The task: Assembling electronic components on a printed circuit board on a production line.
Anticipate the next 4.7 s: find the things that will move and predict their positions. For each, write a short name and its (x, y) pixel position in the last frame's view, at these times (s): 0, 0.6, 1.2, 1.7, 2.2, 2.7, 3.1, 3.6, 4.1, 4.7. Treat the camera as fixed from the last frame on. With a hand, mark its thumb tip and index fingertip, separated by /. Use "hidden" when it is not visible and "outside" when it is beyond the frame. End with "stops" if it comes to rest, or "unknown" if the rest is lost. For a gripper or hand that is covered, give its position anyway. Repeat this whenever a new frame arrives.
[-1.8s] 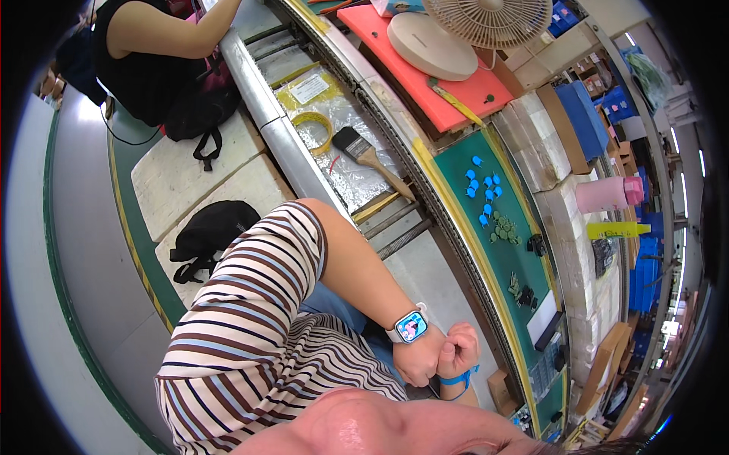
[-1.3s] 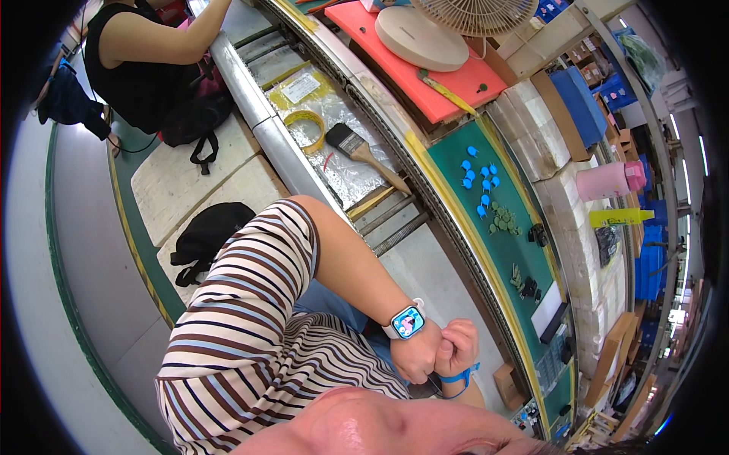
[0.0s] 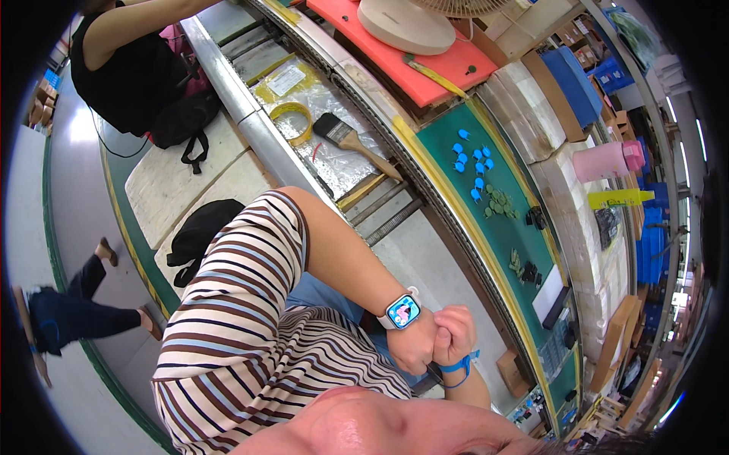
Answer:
left hand: (411, 375)/(409, 357) (412, 365)/(409, 352) (410, 358)/(408, 348) (413, 361)/(408, 346) (417, 366)/(415, 349) (419, 364)/(418, 350) (418, 366)/(417, 349) (420, 364)/(419, 350) (459, 350)/(461, 336) unknown
right hand: (437, 325)/(439, 317) (441, 320)/(440, 313) (439, 313)/(440, 306) (444, 312)/(439, 305) (446, 312)/(443, 303) (451, 312)/(446, 304) (449, 311)/(446, 302) (451, 311)/(447, 303) (498, 297)/(496, 288) (509, 290)/(507, 280)

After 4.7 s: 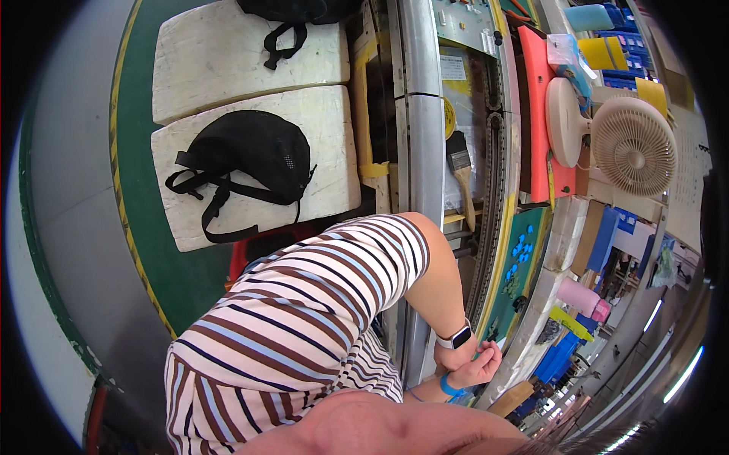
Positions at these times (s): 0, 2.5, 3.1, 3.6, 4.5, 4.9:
right hand: (491, 350)/(492, 343) (494, 357)/(493, 350) (496, 356)/(495, 348) (495, 358)/(494, 350) (473, 329)/(475, 324) (475, 321)/(475, 317)

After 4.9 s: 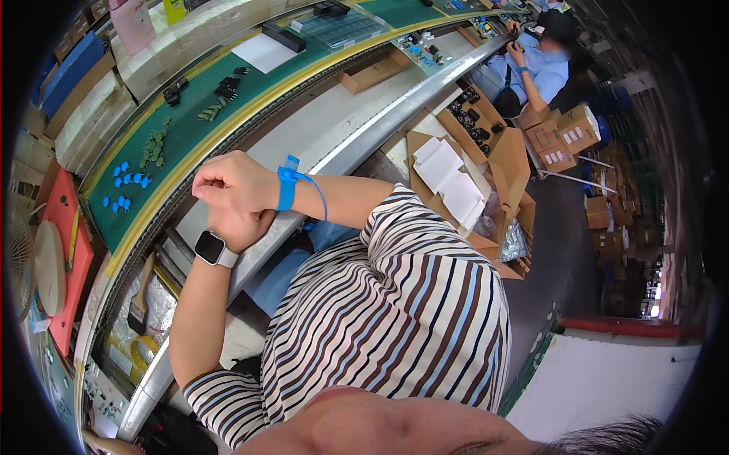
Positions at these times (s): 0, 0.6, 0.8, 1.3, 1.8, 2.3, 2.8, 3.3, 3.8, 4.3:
green printed circuit board: (105, 407) (105, 407) (105, 407) (105, 407) (105, 407) (105, 407) (105, 407) (105, 407) (105, 398) (105, 378)
left hand: (271, 208)/(268, 189) (288, 183)/(289, 175) (289, 168)/(290, 162) (293, 120)/(285, 105) (295, 116)/(288, 107) (295, 123)/(290, 115) (282, 145)/(282, 138) (156, 235)/(145, 230) (118, 370)/(110, 380) (122, 372)/(109, 365)
right hand: (200, 197)/(200, 192) (219, 172)/(215, 170) (230, 140)/(225, 146) (226, 108)/(224, 118) (227, 105)/(224, 111) (230, 104)/(225, 112) (229, 115)/(225, 123) (218, 180)/(210, 176) (214, 241)/(210, 241) (223, 253)/(202, 254)

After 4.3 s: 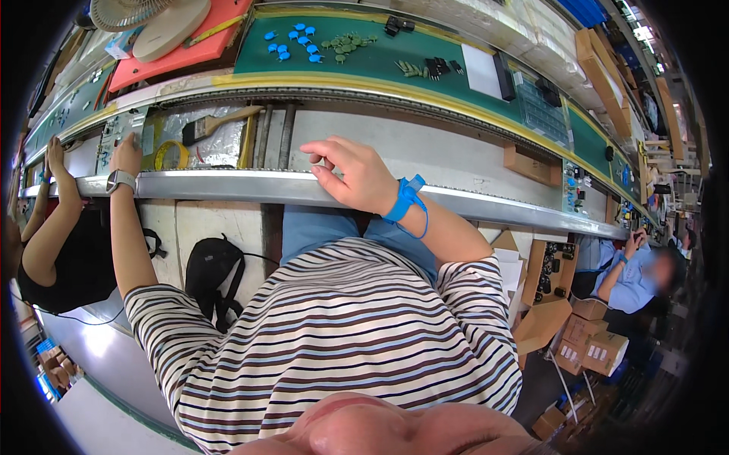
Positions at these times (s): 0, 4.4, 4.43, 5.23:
green printed circuit board: (121, 136) (312, 127) (322, 128) (353, 135)
blue disc capacitor: (314, 58) (314, 58) (314, 59) (324, 116)
left hand: (137, 148)/(134, 133) (251, 149)/(240, 123) (262, 150)/(252, 122) (280, 54)/(282, 47)
right hand: (321, 169)/(308, 152) (331, 65)/(327, 60) (323, 66)/(321, 62) (331, 119)/(322, 112)

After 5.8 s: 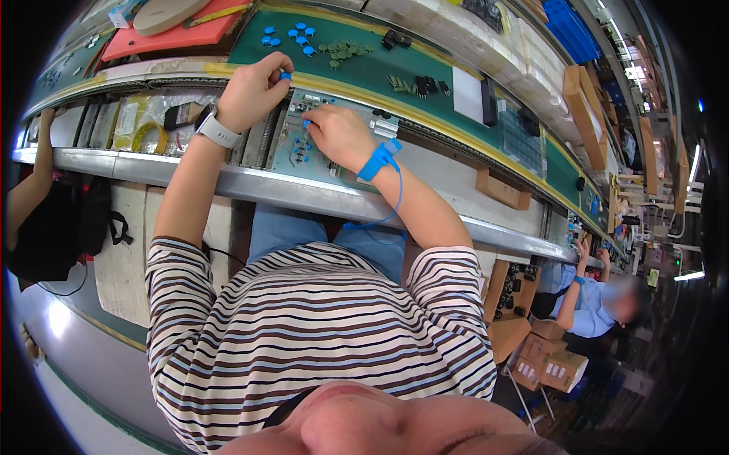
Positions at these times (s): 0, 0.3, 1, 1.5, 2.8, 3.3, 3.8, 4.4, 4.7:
blue disc capacitor: (285, 76) (289, 88) (295, 120) (293, 119) (310, 123) stops
black box-shaped relay: hidden hidden hidden hidden hidden hidden (525, 117) (352, 87) (341, 105)
left hand: (286, 79)/(288, 68) (288, 94)/(292, 82) (290, 126)/(295, 115) (287, 127)/(290, 117) (331, 79)/(333, 65) (324, 60)/(320, 52) (320, 62)/(317, 54) (343, 96)/(350, 78) (328, 107)/(333, 95)
right hand: (309, 127)/(306, 120) (309, 128)/(306, 122) (305, 129)/(309, 120) (304, 129)/(310, 125) (376, 49)/(380, 42) (515, 100)/(514, 99) (533, 121)/(535, 122) (361, 88)/(360, 78) (396, 72)/(395, 70)

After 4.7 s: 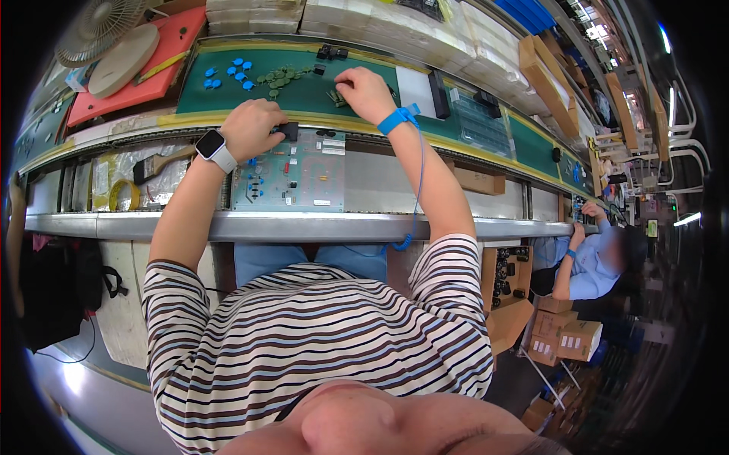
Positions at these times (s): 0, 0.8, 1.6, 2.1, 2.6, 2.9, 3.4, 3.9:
small dark green cylindrical component: hidden (330, 95) (265, 167) (268, 167) (270, 166) (269, 166) hidden hidden
left hand: (277, 135)/(280, 123) (285, 125)/(291, 110) (264, 98)/(265, 83) (267, 98)/(268, 83) unknown
right hand: (338, 86)/(338, 83) (331, 94)/(335, 96) (271, 168)/(267, 167) (274, 169)/(271, 166) (276, 168)/(273, 165) (275, 168)/(272, 164) (276, 134)/(272, 130) (292, 89)/(294, 87)

